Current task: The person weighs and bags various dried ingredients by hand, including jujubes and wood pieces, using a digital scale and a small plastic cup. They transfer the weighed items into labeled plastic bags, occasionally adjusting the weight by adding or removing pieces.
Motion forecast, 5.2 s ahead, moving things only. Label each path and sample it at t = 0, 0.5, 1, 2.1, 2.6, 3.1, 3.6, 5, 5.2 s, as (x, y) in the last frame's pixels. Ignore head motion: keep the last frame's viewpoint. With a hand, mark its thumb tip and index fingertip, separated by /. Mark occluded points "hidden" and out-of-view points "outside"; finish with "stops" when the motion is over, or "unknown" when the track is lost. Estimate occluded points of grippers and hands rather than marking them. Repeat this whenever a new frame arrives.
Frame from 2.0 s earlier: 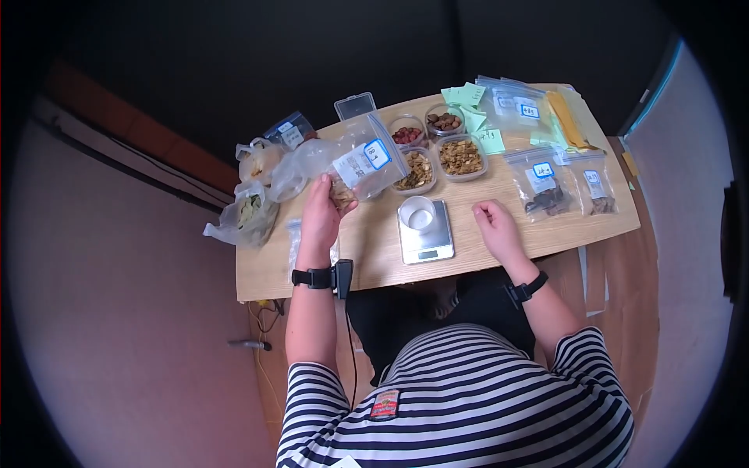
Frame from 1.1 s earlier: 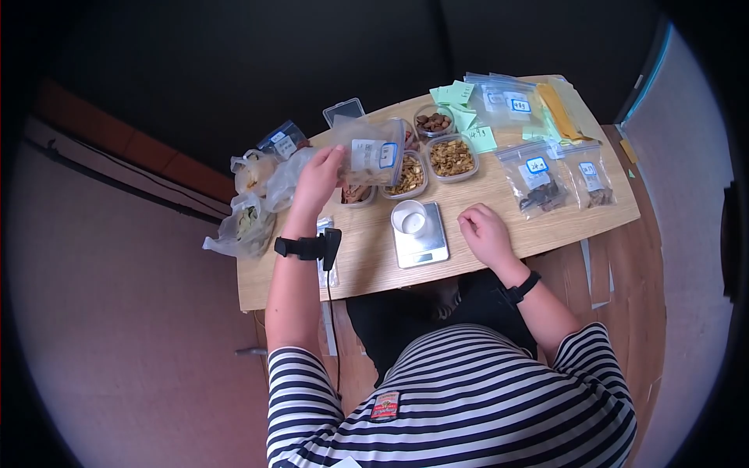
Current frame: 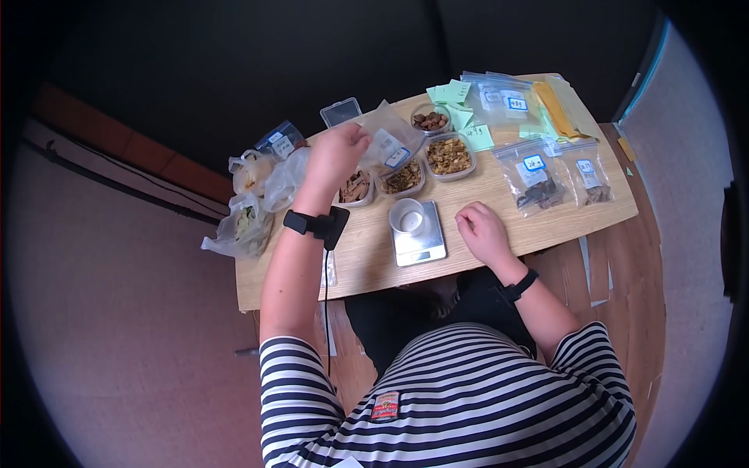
clear zip bag with blue label (18 g): (387, 143) (396, 143) (395, 142) (391, 138) (367, 129) (331, 182) (364, 224) (307, 257) (306, 260)
left hand: (368, 138)/(363, 136) (373, 140)/(368, 131) (371, 144)/(371, 140) (380, 155)/(381, 155) (361, 147)/(369, 149) (335, 206)/(341, 198) (356, 258)/(371, 246) (286, 278)/(275, 282) (302, 269)/(273, 265)
right hand: (460, 218)/(461, 219) (461, 219)/(462, 220) (461, 219)/(462, 221) (461, 220)/(462, 222) (462, 220)/(462, 221) (469, 213)/(467, 217) (406, 244)/(402, 245) (474, 214)/(474, 217) (467, 219)/(468, 221)

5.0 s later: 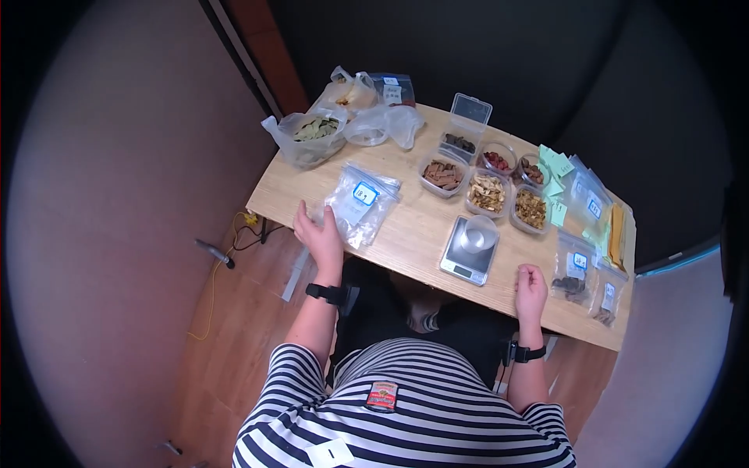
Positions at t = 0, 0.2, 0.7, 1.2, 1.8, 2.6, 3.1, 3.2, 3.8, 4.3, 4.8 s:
clear zip bag with blue label (24 g): (573, 268) (573, 268) (573, 268) (573, 268) (573, 268) (573, 268) (572, 265) (571, 264) (592, 254) (514, 240) (500, 248)
left hand: (327, 208)/(309, 205) (352, 212)/(328, 189) (368, 228)/(366, 210) (371, 208)/(363, 188) (383, 219)/(365, 191) (428, 240)/(424, 244) (429, 242)/(424, 246) (428, 242)/(423, 246) (412, 241)/(416, 245) (485, 281)/(495, 271) (463, 260)/(476, 254)
right hand: (521, 267)/(518, 269) (515, 267)/(514, 270) (513, 270)/(514, 272) (514, 271)/(513, 273) (513, 271)/(513, 274) (589, 262)/(597, 265) (579, 269)/(587, 275) (582, 269)/(588, 272) (601, 265)/(601, 267) (546, 267)/(548, 265) (550, 261)/(573, 235)

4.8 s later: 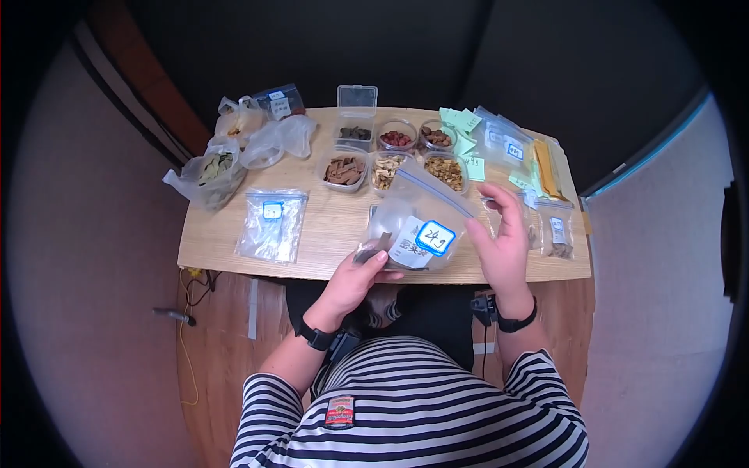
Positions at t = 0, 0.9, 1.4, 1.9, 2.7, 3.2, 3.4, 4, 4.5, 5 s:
clear zip bag with blue label (24 g): (415, 225) (415, 246) (408, 249) (398, 246) (391, 254) (375, 251) (369, 242) (344, 219) (339, 214) (324, 216)
left hand: (380, 249)/(394, 239) (390, 262)/(392, 242) (393, 262)/(396, 242) (388, 260)/(390, 236) (378, 254)/(379, 245) (366, 250)/(371, 246) (354, 238)/(359, 235) (334, 217)/(341, 212) (320, 226)/(326, 215) (299, 233)/(311, 215)
right hand: (467, 221)/(483, 187) (453, 217)/(430, 222) (409, 250)/(401, 240) (397, 248)/(398, 243) (394, 257)/(386, 239) (379, 262)/(372, 237) (372, 244)/(365, 229) (345, 213)/(346, 206) (351, 189)/(355, 196) (352, 147)/(355, 158)

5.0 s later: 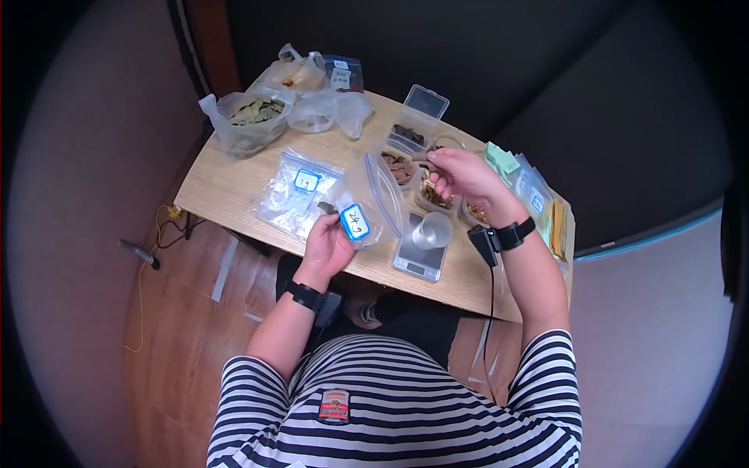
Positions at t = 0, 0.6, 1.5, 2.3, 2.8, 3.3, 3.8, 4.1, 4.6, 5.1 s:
clear zip bag with blue label (24 g): (367, 207) (355, 220) (432, 254) (459, 261) (446, 261) (418, 232) (389, 204) (385, 202) (377, 139) (395, 112)
left hand: (332, 214)/(351, 201) (328, 217)/(352, 201) (396, 246)/(408, 233) (414, 268)/(420, 246) (415, 260)/(417, 248) (381, 229)/(386, 220) (349, 216)/(358, 207) (345, 215)/(353, 206) (340, 150)/(349, 144) (368, 103)/(372, 100)
right hand: (430, 153)/(429, 165) (423, 161)/(418, 162) (465, 257)/(461, 255) (515, 248)/(486, 250) (448, 271)/(438, 252) (437, 224)/(434, 220) (423, 157)/(423, 157) (450, 166)/(447, 167) (466, 249)/(460, 251) (466, 253)/(465, 254)

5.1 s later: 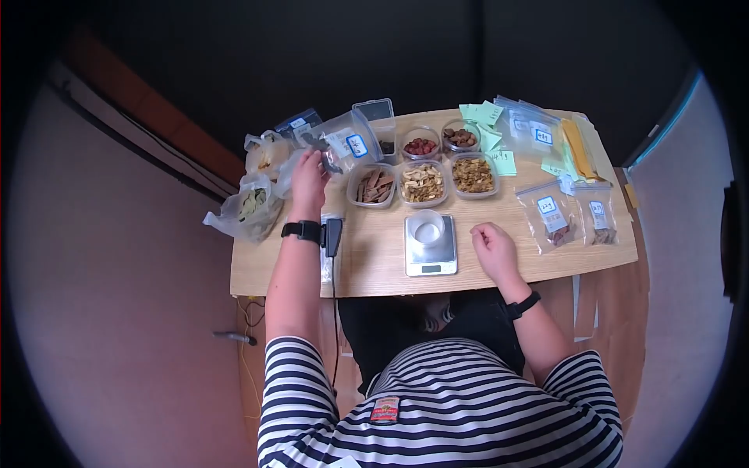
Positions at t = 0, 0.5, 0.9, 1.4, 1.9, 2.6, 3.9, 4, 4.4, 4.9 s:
clear zip bag with blue label (24 g): (344, 143) (348, 125) (364, 127) (362, 128) (362, 125) (370, 115) (302, 243) (308, 249) (308, 252) (323, 260)
left hand: (317, 151)/(320, 147) (318, 120)/(321, 115) (335, 119)/(337, 117) (342, 123)/(338, 122) (342, 138)/(338, 141) (350, 115)/(344, 118) (282, 268)/(288, 257) (293, 273)/(302, 261) (296, 279)/(308, 263) (339, 290)/(357, 303)

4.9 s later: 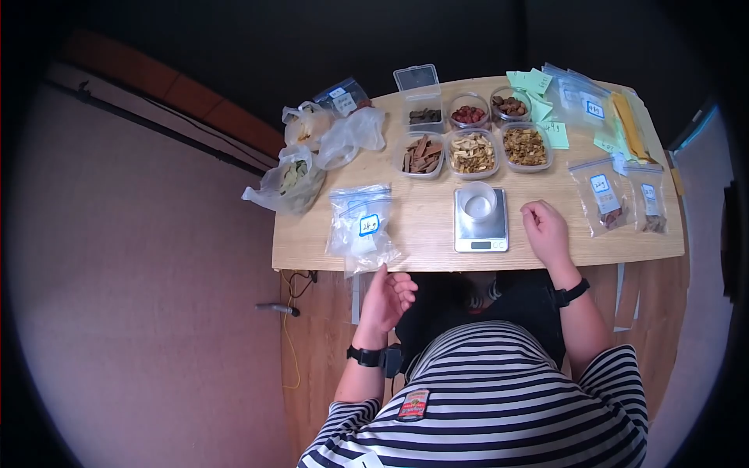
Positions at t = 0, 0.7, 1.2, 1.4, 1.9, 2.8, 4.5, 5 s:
clear zip bag with blue label (24 g): (367, 234) (373, 234) (370, 233) (352, 231) (358, 220) stops
left hand: (384, 265)/(403, 279) (401, 245)/(377, 222) (381, 241)/(376, 224) (346, 238)/(341, 221) (381, 231)/(366, 208) (411, 227)/(415, 230) (429, 226)/(429, 228) (430, 226)/(429, 229)
right hand: (527, 211)/(527, 212) (526, 211)/(526, 213) (526, 212)/(526, 212) (526, 212)/(526, 212) (525, 211)/(526, 212) (526, 212)/(526, 214) (597, 191)/(610, 178) (592, 193)/(605, 168)

